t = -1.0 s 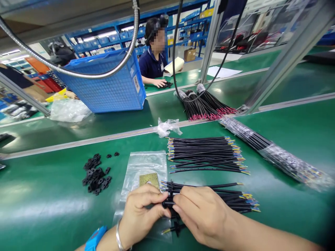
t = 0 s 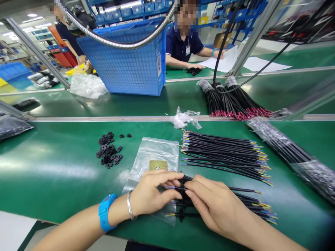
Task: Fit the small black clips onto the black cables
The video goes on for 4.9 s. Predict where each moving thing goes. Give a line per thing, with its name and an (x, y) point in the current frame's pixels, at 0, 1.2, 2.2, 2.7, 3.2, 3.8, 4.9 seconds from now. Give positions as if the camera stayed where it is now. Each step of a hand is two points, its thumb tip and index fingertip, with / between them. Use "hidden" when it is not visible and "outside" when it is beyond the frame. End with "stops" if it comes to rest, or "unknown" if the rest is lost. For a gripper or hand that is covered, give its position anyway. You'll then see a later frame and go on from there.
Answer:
black cable: hidden (225, 170) (219, 190) (224, 191) (227, 205) (224, 202) (225, 179)
small black clip: (129, 135) (135, 148) (167, 172) (169, 170) (179, 187) (183, 188) (188, 172)
left hand: (182, 197)/(185, 176) (135, 149)/(135, 148) (166, 172)/(169, 166) (173, 175)/(165, 166) (182, 196)/(176, 187) (187, 195)/(182, 188) (147, 152)/(147, 146)
right hand: (192, 191)/(187, 194) (201, 160)/(199, 161) (197, 175)/(193, 173) (189, 179)/(185, 179) (191, 194)/(185, 194) (191, 189)/(187, 197) (195, 171)/(191, 171)

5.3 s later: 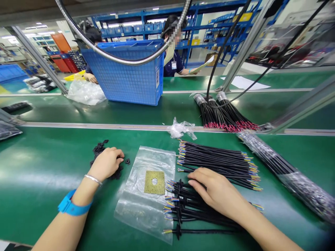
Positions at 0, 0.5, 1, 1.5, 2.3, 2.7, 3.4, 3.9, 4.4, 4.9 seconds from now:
black cable: hidden (225, 173) (233, 188) (222, 206) (221, 205) (224, 207) (221, 220) (221, 207) (224, 199) (219, 196)
small black clip: (121, 155) (135, 154) (159, 175) (163, 177) (163, 178) (166, 184) (177, 203) (181, 191) (183, 187) (184, 186)
left hand: (121, 157)/(123, 159) (134, 154)/(135, 153) (155, 175)/(160, 174) (160, 177)/(159, 168) (165, 181)/(161, 169) (171, 194)/(166, 180) (181, 214)/(178, 202) (183, 206)/(182, 186) (170, 187)/(171, 176) (134, 160)/(135, 155)
right hand: (193, 180)/(188, 179) (204, 166)/(199, 166) (199, 171)/(195, 173) (190, 188)/(184, 186) (188, 193)/(183, 188) (192, 196)/(186, 192) (191, 210)/(182, 209) (191, 196)/(186, 202) (192, 192)/(189, 194) (196, 188)/(190, 187)

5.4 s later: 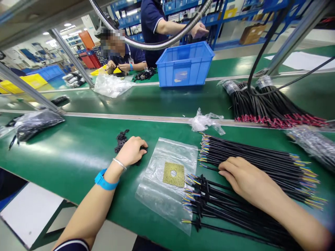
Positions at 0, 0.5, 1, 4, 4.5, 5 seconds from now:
black cable: (256, 183) (284, 192) (269, 206) (241, 212) (258, 215) (258, 193)
small black clip: (143, 148) (182, 168) (187, 174) (199, 195) (203, 189) (211, 173)
left hand: (145, 150)/(147, 149) (176, 169)/(182, 167) (182, 173)/(183, 165) (198, 199)/(204, 183) (193, 188)/(198, 174) (166, 155)/(164, 147)
right hand: (223, 170)/(222, 171) (231, 171)/(228, 168) (218, 184)/(212, 181) (208, 203)/(200, 193) (211, 195)/(203, 191) (219, 175)/(213, 174)

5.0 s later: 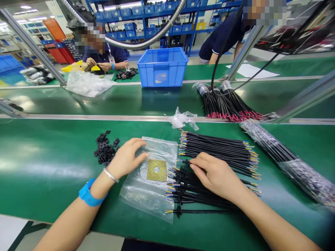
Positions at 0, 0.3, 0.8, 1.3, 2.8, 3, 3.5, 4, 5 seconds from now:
black cable: hidden hidden hidden (224, 155) (216, 186) (216, 187) (216, 192) (214, 192) (222, 177)
small black clip: hidden hidden (120, 140) (153, 156) (165, 163) (167, 167) (175, 178) (180, 182) (185, 165)
left hand: (148, 153)/(147, 145) (122, 148)/(125, 147) (121, 142)/(124, 142) (155, 159)/(155, 152) (166, 164)/(159, 167) (170, 174)/(161, 172) (178, 188)/(175, 175) (181, 197)/(182, 173) (157, 161)/(159, 158)
right hand: (194, 165)/(190, 165) (192, 168)/(186, 168) (199, 156)/(197, 156) (203, 146)/(199, 147) (189, 175)/(184, 175) (189, 176)/(185, 175) (188, 185)/(183, 185) (189, 185)/(186, 190) (197, 169)/(190, 166)

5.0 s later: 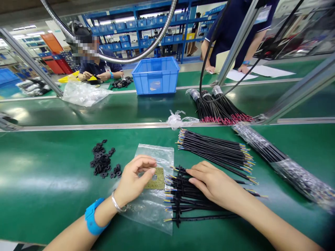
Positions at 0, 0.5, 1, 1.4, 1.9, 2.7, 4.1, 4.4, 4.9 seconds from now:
bundle of black cables with clips: (212, 197) (211, 202) (232, 224) outside (167, 131) (132, 117) hidden (137, 115) (140, 114)
small black clip: hidden hidden hidden hidden hidden hidden (110, 149) (109, 148) (127, 153)
left hand: (154, 169)/(155, 166) (145, 164)/(148, 162) (144, 161)/(145, 158) (141, 157)/(142, 154) (132, 150)/(134, 148) (104, 146)/(101, 140) (110, 150)/(114, 149) (108, 148)/(113, 147) (125, 152)/(127, 149)
right hand: (193, 175)/(187, 172) (216, 210)/(203, 191) (216, 219)/(208, 206) (251, 178)/(242, 181) unknown

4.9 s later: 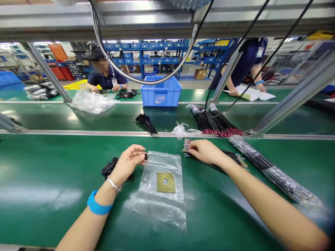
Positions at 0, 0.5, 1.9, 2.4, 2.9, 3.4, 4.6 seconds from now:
black cable: (217, 163) (229, 185) (216, 191) (213, 191) (213, 195) (212, 206) (229, 199)
small black clip: (146, 157) (169, 176) (175, 183) (175, 185) (181, 193) (187, 202) (200, 197)
left hand: (145, 155)/(144, 153) (174, 177)/(172, 177) (185, 185)/(178, 177) (186, 189)/(179, 180) (193, 200)/(185, 185) (196, 204)/(195, 192) (133, 170)/(134, 169)
right hand: (186, 149)/(188, 147) (201, 168)/(196, 167) (199, 189)/(194, 189) (200, 191)/(194, 189) (199, 193)/(195, 193) (197, 197)/(198, 207) (204, 175)/(207, 178)

